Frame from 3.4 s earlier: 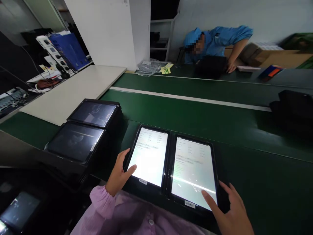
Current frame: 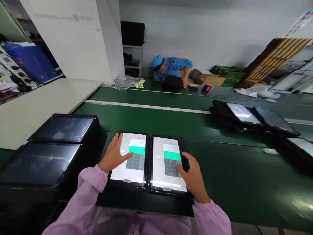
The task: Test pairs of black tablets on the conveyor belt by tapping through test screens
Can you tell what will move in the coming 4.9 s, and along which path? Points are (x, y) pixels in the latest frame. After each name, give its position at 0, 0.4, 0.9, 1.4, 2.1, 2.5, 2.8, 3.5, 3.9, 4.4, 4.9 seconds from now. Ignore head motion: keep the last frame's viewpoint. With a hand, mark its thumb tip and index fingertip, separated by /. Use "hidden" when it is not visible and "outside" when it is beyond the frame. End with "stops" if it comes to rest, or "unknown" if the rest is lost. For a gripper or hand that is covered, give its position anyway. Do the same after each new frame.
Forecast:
left hand: (131, 152)/(122, 135) (132, 151)/(124, 135) (130, 149)/(122, 134) (129, 148)/(122, 135) (169, 158)/(177, 155) (165, 158)/(174, 154) (149, 164)/(158, 156) (134, 165)/(142, 156) (125, 162)/(132, 153) (129, 161)/(138, 153) (117, 161)/(126, 152)
right hand: (178, 164)/(182, 155) (183, 161)/(185, 154) (183, 161)/(184, 155) (184, 162)/(184, 155) (185, 161)/(179, 153) (185, 161)/(179, 155) (179, 168)/(174, 160) (178, 162)/(174, 155) (174, 162)/(171, 154) (144, 158)/(138, 153) (147, 160)/(143, 154)

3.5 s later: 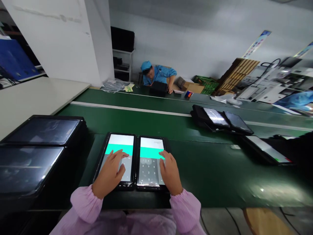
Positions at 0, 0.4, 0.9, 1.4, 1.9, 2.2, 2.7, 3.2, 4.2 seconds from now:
left hand: (121, 165)/(129, 155) (112, 162)/(120, 153) (117, 161)/(126, 153) (105, 162)/(113, 153) (99, 171)/(108, 162) (98, 172)/(100, 160) (97, 165)/(97, 153) (104, 146)/(107, 141) (105, 142)/(106, 137)
right hand: (162, 159)/(159, 154) (159, 159)/(157, 153) (131, 158)/(126, 153) (134, 159)/(130, 153) (127, 159)/(123, 154) (128, 160)/(124, 154) (145, 153)/(143, 146) (148, 149)/(145, 143) (167, 150)/(169, 145)

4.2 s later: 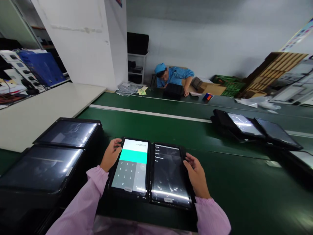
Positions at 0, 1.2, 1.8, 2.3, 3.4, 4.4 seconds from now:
right hand: (185, 160)/(186, 154) (183, 155)/(182, 151) (185, 156)/(182, 150) (181, 156)/(182, 153) (181, 155)/(178, 150) (178, 155)/(173, 153)

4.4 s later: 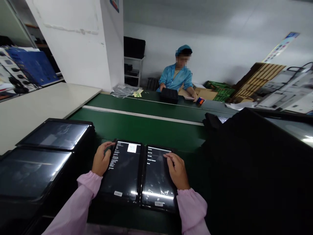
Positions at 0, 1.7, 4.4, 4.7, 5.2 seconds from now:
black tray holding two tablets: (142, 174) (142, 174) (148, 144) (148, 127) (147, 129)
left hand: (111, 150)/(113, 144) (116, 143)/(117, 138) (109, 147)/(109, 142) (121, 130)/(122, 127) (115, 135)/(118, 133)
right hand: (170, 158)/(166, 156) (178, 152)/(174, 150) (185, 159)/(182, 156) (172, 136)/(172, 136) (171, 140)/(170, 139)

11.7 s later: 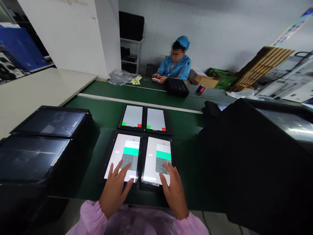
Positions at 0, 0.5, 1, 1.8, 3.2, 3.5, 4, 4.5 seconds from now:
left hand: (131, 179)/(133, 165) (132, 183)/(134, 169) (143, 198)/(145, 180) (160, 159)/(169, 154) (143, 166)/(153, 157) (119, 155)/(118, 143) (111, 159)/(111, 150) (129, 162)/(136, 156)
right hand: (162, 175)/(163, 166) (167, 176)/(170, 166) (176, 175)/(177, 169) (179, 161)/(176, 152) (169, 161)/(167, 153) (169, 161)/(168, 153) (166, 160)/(165, 153) (140, 161)/(137, 154)

